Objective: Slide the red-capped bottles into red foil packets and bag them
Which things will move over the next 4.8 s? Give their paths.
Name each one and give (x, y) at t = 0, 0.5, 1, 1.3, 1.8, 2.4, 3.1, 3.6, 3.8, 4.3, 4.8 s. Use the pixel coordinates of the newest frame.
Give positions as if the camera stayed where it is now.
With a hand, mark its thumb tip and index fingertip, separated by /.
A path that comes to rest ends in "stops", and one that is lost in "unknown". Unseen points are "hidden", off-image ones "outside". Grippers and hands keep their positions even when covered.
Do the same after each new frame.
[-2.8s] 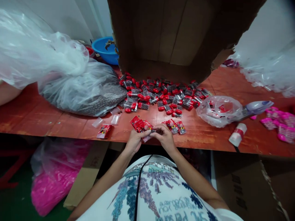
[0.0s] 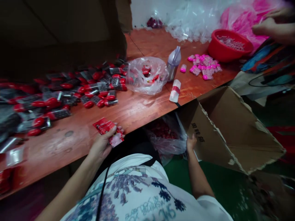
stack of red foil packets: (108, 130) (75, 146) (56, 150) (53, 150) (55, 147) (56, 150) (43, 154) (47, 151) (48, 152) (59, 154) (53, 155)
red-capped bottle: (112, 102) (112, 102) (112, 102) (108, 108) (102, 126) (88, 140) (86, 146) (77, 148) (70, 150) (113, 121) (108, 121)
red-capped bottle: hidden hidden hidden hidden (99, 117) (86, 130) stops
left hand: (117, 128)/(116, 125) (89, 141)/(88, 141) (65, 143)/(66, 142) (61, 141)/(59, 140) (63, 140)/(62, 140) (66, 142)/(66, 142) (67, 153)/(65, 148) (70, 155)/(66, 142) (72, 153)/(73, 146) (71, 151)/(70, 144) (68, 150)/(66, 148)

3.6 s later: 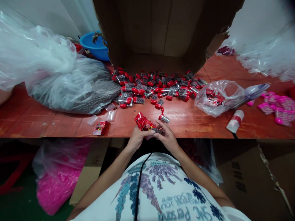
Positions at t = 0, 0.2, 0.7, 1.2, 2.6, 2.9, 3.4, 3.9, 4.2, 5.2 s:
red-capped bottle: (155, 128) (154, 128) (179, 121) stops
red-capped bottle: (164, 119) (164, 119) (164, 119) (164, 119) (165, 121) (163, 121) (155, 127) stops
left hand: (154, 131)/(150, 121) (155, 131)/(153, 125) (150, 129)/(147, 123) (149, 127)/(145, 124) (151, 127)/(148, 125) (149, 125)/(147, 124) (146, 122)/(144, 122) (149, 124)/(146, 120) (152, 126)/(148, 121) (151, 125)/(146, 119)
right hand: (155, 134)/(156, 121) (155, 134)/(154, 123) (180, 124)/(181, 118) (161, 121)/(159, 116) (160, 123)/(162, 118) (159, 124)/(160, 116) (154, 131)/(153, 122) (153, 132)/(152, 121) (152, 132)/(154, 126) (155, 131)/(156, 123)

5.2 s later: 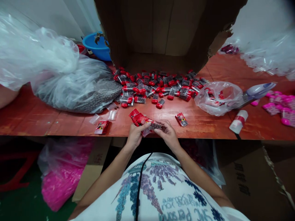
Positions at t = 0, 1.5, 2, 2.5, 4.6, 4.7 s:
stack of red foil packets: (139, 118) (133, 121) (131, 122) (131, 119) (124, 134) (125, 130)
red-capped bottle: (156, 126) hidden (176, 121) stops
red-capped bottle: (160, 104) (158, 105) (151, 119) (146, 125) (134, 136) (140, 133)
left hand: (151, 124)/(147, 118) (140, 120)/(138, 118) (137, 119)/(136, 117) (141, 119)/(139, 117) (135, 136)/(134, 132) (136, 135)/(136, 133)
right hand: (156, 130)/(157, 123) (160, 110)/(154, 105) (151, 123)/(149, 118) (148, 127)/(147, 121) unknown

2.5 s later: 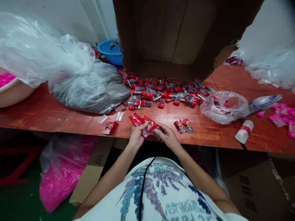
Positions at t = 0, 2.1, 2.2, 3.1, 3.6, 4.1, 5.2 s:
stack of red foil packets: (139, 122) (133, 135) (134, 131) (142, 128) (136, 124) stops
red-capped bottle: (154, 128) (147, 135) (151, 133) (172, 121) stops
red-capped bottle: (161, 104) (161, 104) (161, 104) (161, 104) (161, 104) (154, 118) (153, 126)
left hand: (149, 122)/(146, 120) (144, 138)/(143, 134) (145, 137)/(144, 135) (149, 129)/(147, 125) (144, 123)/(141, 121) (140, 120)/(139, 119) (144, 122)/(142, 120)

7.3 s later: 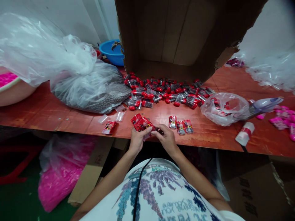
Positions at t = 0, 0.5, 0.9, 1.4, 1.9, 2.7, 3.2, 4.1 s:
stack of red foil packets: (140, 123) (141, 120) (144, 122) (147, 127) (145, 126) (128, 124) (132, 123) (133, 121)
red-capped bottle: (154, 129) (155, 128) (153, 127) (156, 128) (193, 117) stops
red-capped bottle: (147, 104) (147, 104) (147, 104) (147, 104) (147, 104) (146, 108) (151, 123) (153, 124)
left hand: (151, 128)/(148, 122) (151, 128)/(148, 121) (154, 130)/(152, 126) (156, 132)/(155, 129) (152, 126)/(149, 122) (133, 118)/(131, 119) (137, 117)/(135, 118) (139, 116)/(136, 118)
right hand: (153, 132)/(153, 127) (154, 134)/(156, 122) (155, 133)/(157, 121) (157, 132)/(158, 129) (174, 124)/(175, 120) (148, 112)/(146, 106) (150, 129)/(150, 120) (153, 129)/(153, 119)

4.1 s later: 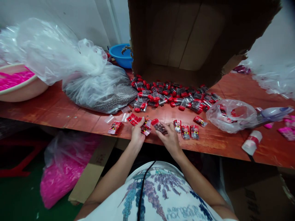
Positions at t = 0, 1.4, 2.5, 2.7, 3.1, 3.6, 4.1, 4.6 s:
stack of red foil packets: (139, 123) (140, 119) (153, 128) (152, 127) (147, 122) (135, 124) (132, 127) (138, 126)
red-capped bottle: (159, 126) (160, 129) (164, 128) (187, 126) stops
red-capped bottle: hidden hidden hidden hidden hidden hidden (151, 111) (162, 125)
left hand: (145, 118)/(142, 119) (154, 126)/(148, 120) (160, 130)/(159, 126) (158, 130)/(156, 123) (155, 125)/(153, 121) (142, 124)/(140, 124) (139, 124)/(137, 124) (144, 123)/(142, 123)
right hand: (158, 131)/(159, 122) (158, 134)/(158, 125) (166, 133)/(167, 126) (187, 129)/(189, 124) (160, 128)/(157, 123) (146, 124)/(145, 125) (151, 115)/(150, 108) (161, 128)/(158, 127)

